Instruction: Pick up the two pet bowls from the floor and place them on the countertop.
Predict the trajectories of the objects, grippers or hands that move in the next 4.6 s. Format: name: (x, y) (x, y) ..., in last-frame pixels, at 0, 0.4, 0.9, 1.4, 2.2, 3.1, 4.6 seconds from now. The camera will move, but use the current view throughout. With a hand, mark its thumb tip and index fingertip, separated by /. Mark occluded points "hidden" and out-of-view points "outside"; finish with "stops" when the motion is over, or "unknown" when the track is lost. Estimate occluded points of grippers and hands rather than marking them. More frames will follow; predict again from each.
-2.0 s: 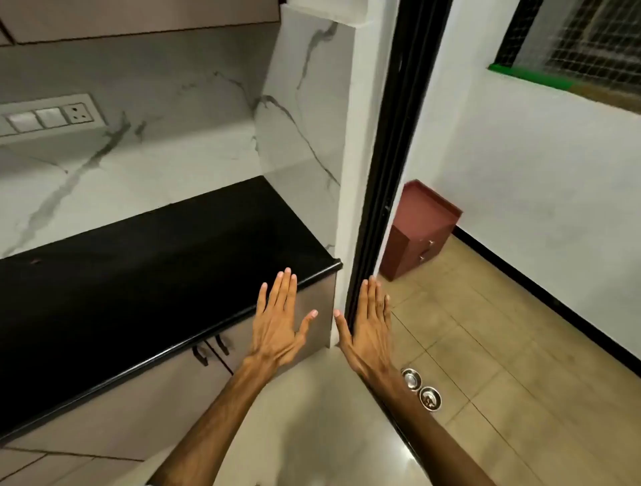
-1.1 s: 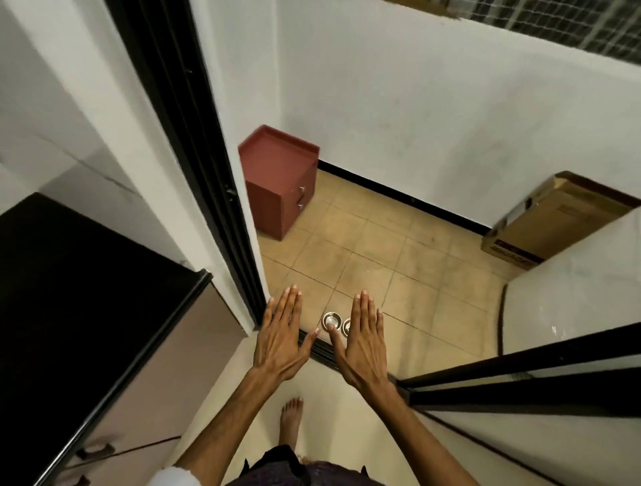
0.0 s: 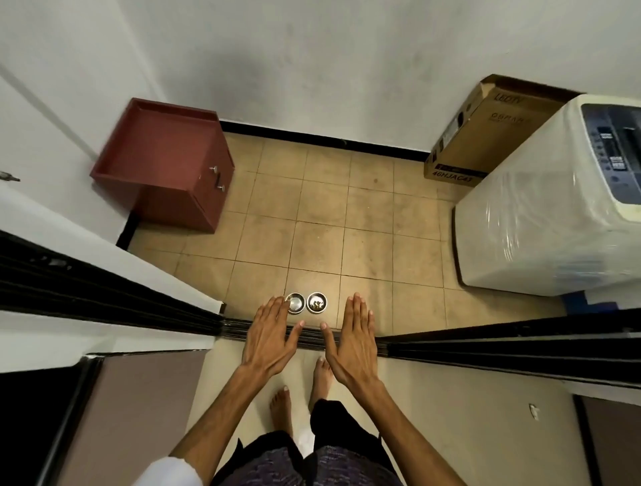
steel pet water bowl: (294, 303) (294, 303) (294, 303) (294, 303) (294, 303) (296, 301) (287, 287)
steel pet bowl with kibble: (317, 302) (317, 302) (317, 302) (317, 302) (317, 302) (317, 301) (323, 283)
left hand: (303, 320)/(286, 298) (308, 303)/(298, 314) (293, 303)/(294, 318) (288, 317)/(287, 329) (287, 314)/(291, 318) (291, 309)/(295, 312) (283, 300)/(289, 304)
right hand: (326, 323)/(352, 296) (344, 299)/(347, 301) (335, 304)/(337, 318) (330, 316)/(329, 324) (323, 311)/(322, 317) (321, 308)/(319, 313) (329, 293)/(330, 303)

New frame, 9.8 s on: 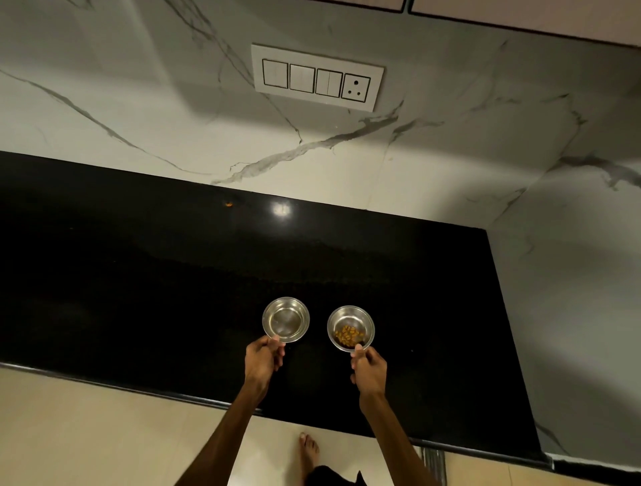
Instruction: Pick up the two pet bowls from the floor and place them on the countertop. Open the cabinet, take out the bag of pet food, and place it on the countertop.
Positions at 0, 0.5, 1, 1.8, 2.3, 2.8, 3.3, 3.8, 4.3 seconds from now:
mauve cabinet door: (531, 15) (531, 15) (531, 15) (531, 15) (531, 15) outside outside hidden hidden
left hand: (275, 342)/(283, 349) (278, 343)/(285, 352) (275, 337)/(280, 353) (354, 228)/(360, 248) (431, 49)/(430, 80) outside/(477, 24) (479, 21)/(490, 68) (567, 112)/(557, 166) outside
right hand: (357, 351)/(351, 359) (358, 351)/(352, 361) (364, 347)/(358, 359) (396, 250)/(385, 261) (501, 89)/(479, 87) (574, 13)/(538, 33) (602, 41)/(553, 62) outside/(611, 153) outside

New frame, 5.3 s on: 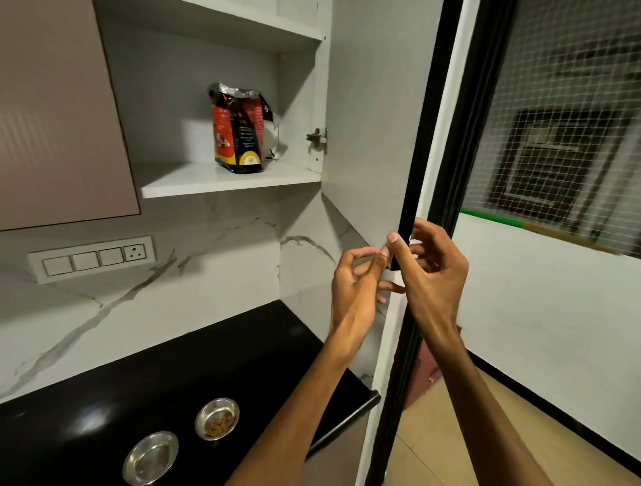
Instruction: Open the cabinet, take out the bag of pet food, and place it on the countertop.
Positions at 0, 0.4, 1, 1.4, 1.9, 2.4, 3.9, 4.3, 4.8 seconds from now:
mauve cabinet door: (383, 115) (401, 115) (426, 117) (428, 115) (426, 117) (339, 113) stops
left hand: (384, 249)/(378, 250) (425, 244)/(410, 248) (461, 238)/(442, 238) (460, 238)/(438, 213) (447, 248)/(429, 216) (421, 242)/(404, 221) (227, 139)/(230, 144) (217, 125)/(213, 136) (222, 127)/(221, 139)
right hand: (398, 235)/(412, 219) (436, 238)/(455, 218) (476, 229)/(493, 210) (484, 226)/(501, 206) (484, 229)/(504, 212) (465, 232)/(474, 219) (286, 147)/(288, 143) (262, 138)/(264, 138) (256, 138)/(262, 137)

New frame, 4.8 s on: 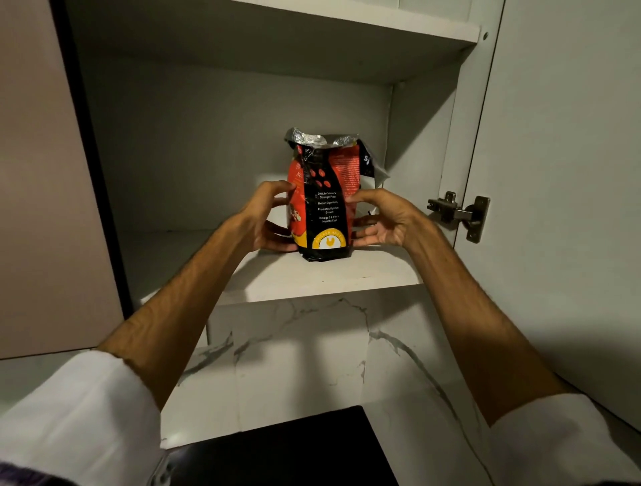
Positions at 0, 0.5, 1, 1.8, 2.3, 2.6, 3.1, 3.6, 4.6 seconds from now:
red and black pet food bag: (324, 196) (324, 195) (320, 194) (316, 220) (326, 449) outside outside outside outside
left hand: (295, 192)/(295, 205) (294, 191)/(298, 201) (286, 187)/(293, 197) (256, 206)/(277, 216) (242, 370)/(273, 354) (251, 485)/(271, 460) outside outside outside
right hand: (344, 206)/(355, 201) (343, 205)/(351, 197) (344, 201)/(350, 198) (374, 227)/(382, 223) (415, 388)/(404, 366) outside/(399, 451) outside outside outside

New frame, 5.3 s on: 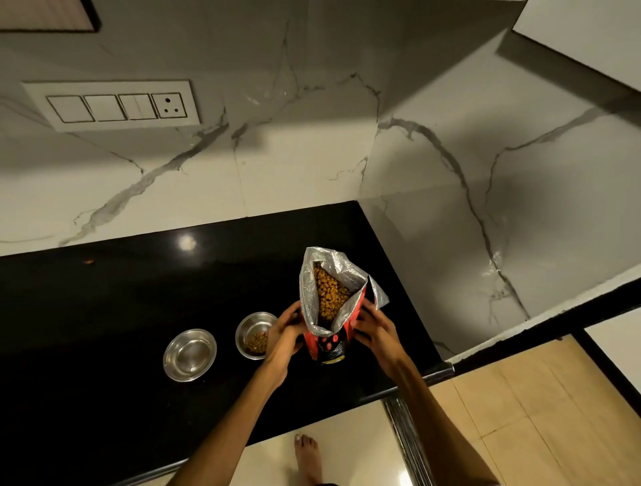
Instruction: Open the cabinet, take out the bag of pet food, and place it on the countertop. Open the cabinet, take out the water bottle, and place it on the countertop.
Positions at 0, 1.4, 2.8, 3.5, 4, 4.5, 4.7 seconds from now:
mauve cabinet door: (591, 30) (591, 30) (591, 30) outside outside outside outside
red and black pet food bag: (332, 305) (335, 330) stops
left hand: (311, 330)/(306, 302) (360, 336)/(354, 302) unknown
right hand: (355, 327)/(357, 300) (413, 338)/(414, 311) unknown

